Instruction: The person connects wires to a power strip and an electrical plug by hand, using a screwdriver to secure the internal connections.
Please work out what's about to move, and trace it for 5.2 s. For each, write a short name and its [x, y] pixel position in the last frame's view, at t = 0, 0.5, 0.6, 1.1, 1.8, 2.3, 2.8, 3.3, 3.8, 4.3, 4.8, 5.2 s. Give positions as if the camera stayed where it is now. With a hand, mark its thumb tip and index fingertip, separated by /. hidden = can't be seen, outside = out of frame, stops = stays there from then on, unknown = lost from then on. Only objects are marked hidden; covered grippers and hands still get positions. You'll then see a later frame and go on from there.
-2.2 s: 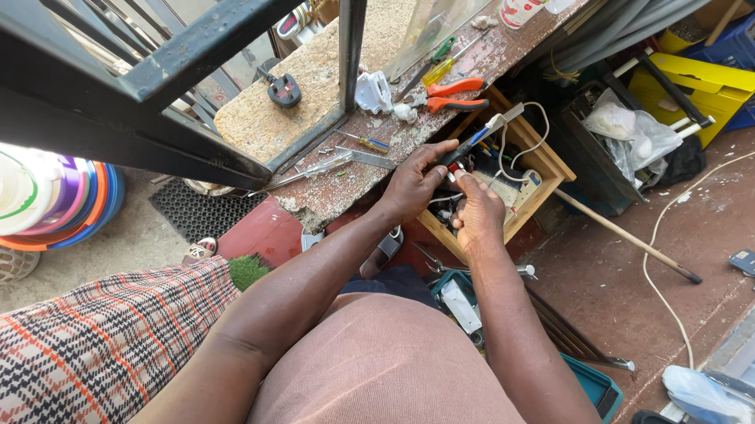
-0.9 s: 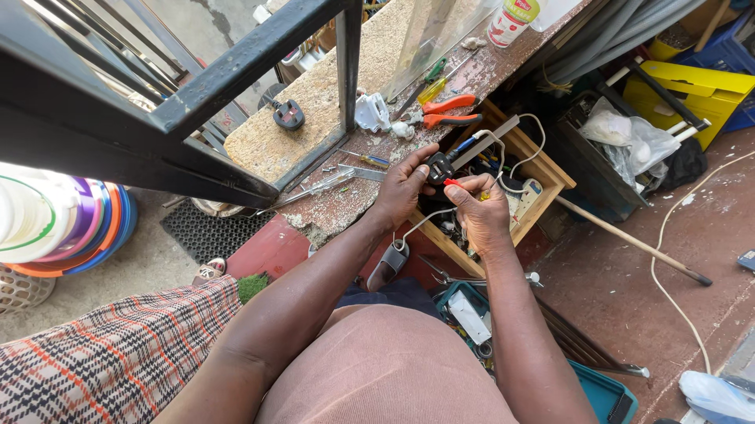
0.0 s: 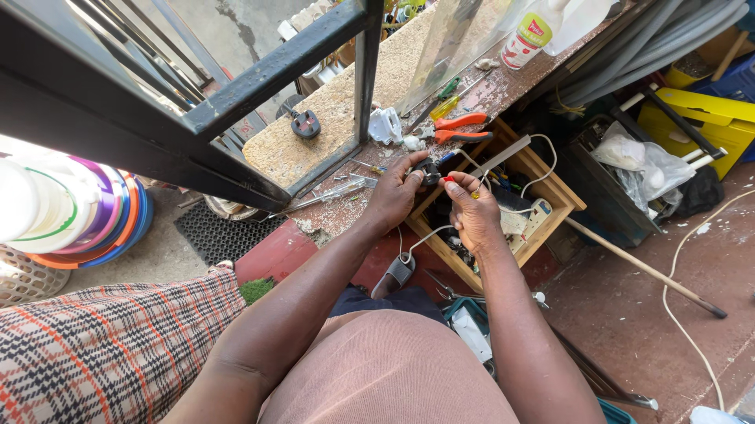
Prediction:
black three-pin plug with white cable: [426, 172] [424, 161] [424, 158] [401, 166] stops
small red fuse holder: [448, 180] [441, 176] [440, 175] [425, 180] [315, 186] [325, 194] [347, 198] [343, 194] [353, 199] [352, 199] [361, 199] [364, 210]
small yellow-handled screwdriver: [475, 194] [466, 190] [468, 188] [454, 192] [349, 193] [321, 165] stops
flat metal blade: [365, 180] [365, 180] [365, 180] [365, 180] [365, 180] [365, 180] [379, 198] [392, 204] [365, 212] [373, 214] [381, 210] [383, 203]
left hand: [419, 175]/[428, 155] [414, 175]/[418, 143] [414, 172]/[416, 137] [419, 185]/[423, 175] [310, 182]/[316, 179] [322, 190]/[325, 188] [340, 193]/[351, 186] [337, 193]/[343, 190] [349, 203]/[350, 197] [349, 207]/[346, 203] [353, 203]/[355, 201] [361, 207]/[364, 201]
right hand: [452, 185]/[453, 177] [444, 179]/[445, 173] [444, 179]/[445, 174] [433, 189]/[437, 183] [364, 197]/[358, 176] [367, 181]/[366, 172] [387, 225]/[386, 211] [402, 224]/[398, 217] [366, 226]/[370, 208] [376, 222]/[382, 216] [382, 215]/[381, 212] [372, 211]/[372, 215]

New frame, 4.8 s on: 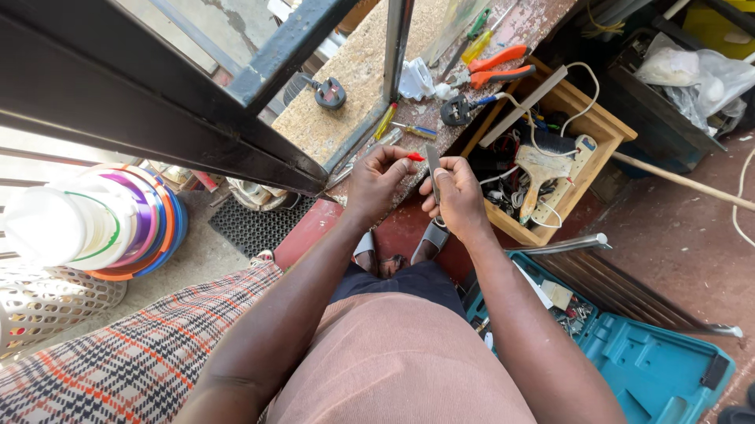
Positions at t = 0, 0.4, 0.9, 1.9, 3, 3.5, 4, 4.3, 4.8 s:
flat metal blade: [433, 165] [436, 157] [428, 149] [430, 144] [430, 137] [439, 132] [431, 151] [421, 159] [420, 158]
left hand: [406, 163]/[407, 160] [415, 165]/[415, 159] [410, 160]/[414, 155] [412, 155]/[421, 146] [414, 154]/[426, 138] [416, 155]/[429, 139] [418, 169]/[420, 158] [412, 168]/[404, 161] [408, 162]/[405, 153]
right hand: [439, 169]/[435, 166] [429, 166]/[428, 171] [431, 160]/[424, 167] [439, 149]/[432, 158] [436, 142]/[429, 150] [444, 141]/[437, 148] [425, 158]/[425, 162] [428, 168]/[429, 161] [427, 170]/[431, 162]

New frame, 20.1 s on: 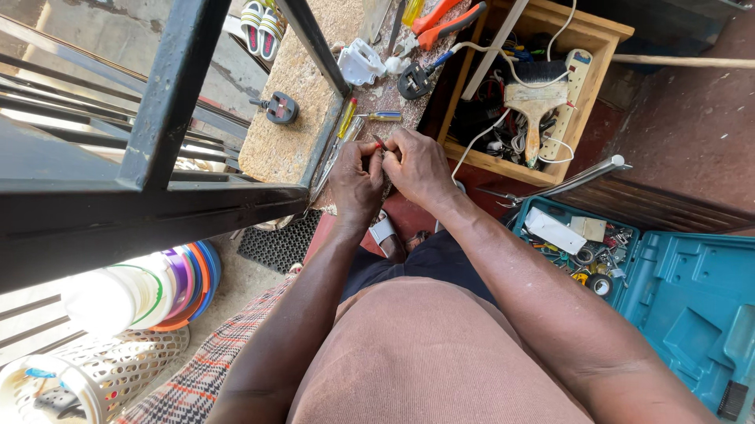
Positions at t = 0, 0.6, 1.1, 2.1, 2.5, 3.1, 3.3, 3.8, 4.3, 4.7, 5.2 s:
small red fuse holder: [379, 145] [377, 146] [377, 149] [368, 141] [366, 142] [374, 154] [367, 156] [365, 155] [378, 147] stops
flat metal blade: [380, 141] [376, 141] [374, 140] [401, 133] [399, 130] [396, 126] [390, 127] [389, 131] [390, 144] [388, 145] [382, 145]
left hand: [379, 151]/[373, 151] [378, 151]/[373, 150] [377, 153]/[372, 150] [363, 146]/[365, 134] [363, 144]/[365, 134] [367, 150]/[367, 138] [372, 164]/[367, 143] [362, 164]/[363, 152] [374, 151]/[370, 147] stops
right hand: [389, 153]/[392, 148] [388, 153]/[390, 148] [383, 151]/[385, 147] [381, 150]/[379, 146] [390, 124]/[394, 140] [377, 143]/[383, 148] [373, 142]/[380, 147] [400, 141]/[395, 131] [399, 151]/[395, 139] [394, 154]/[390, 140] [392, 154]/[388, 145]

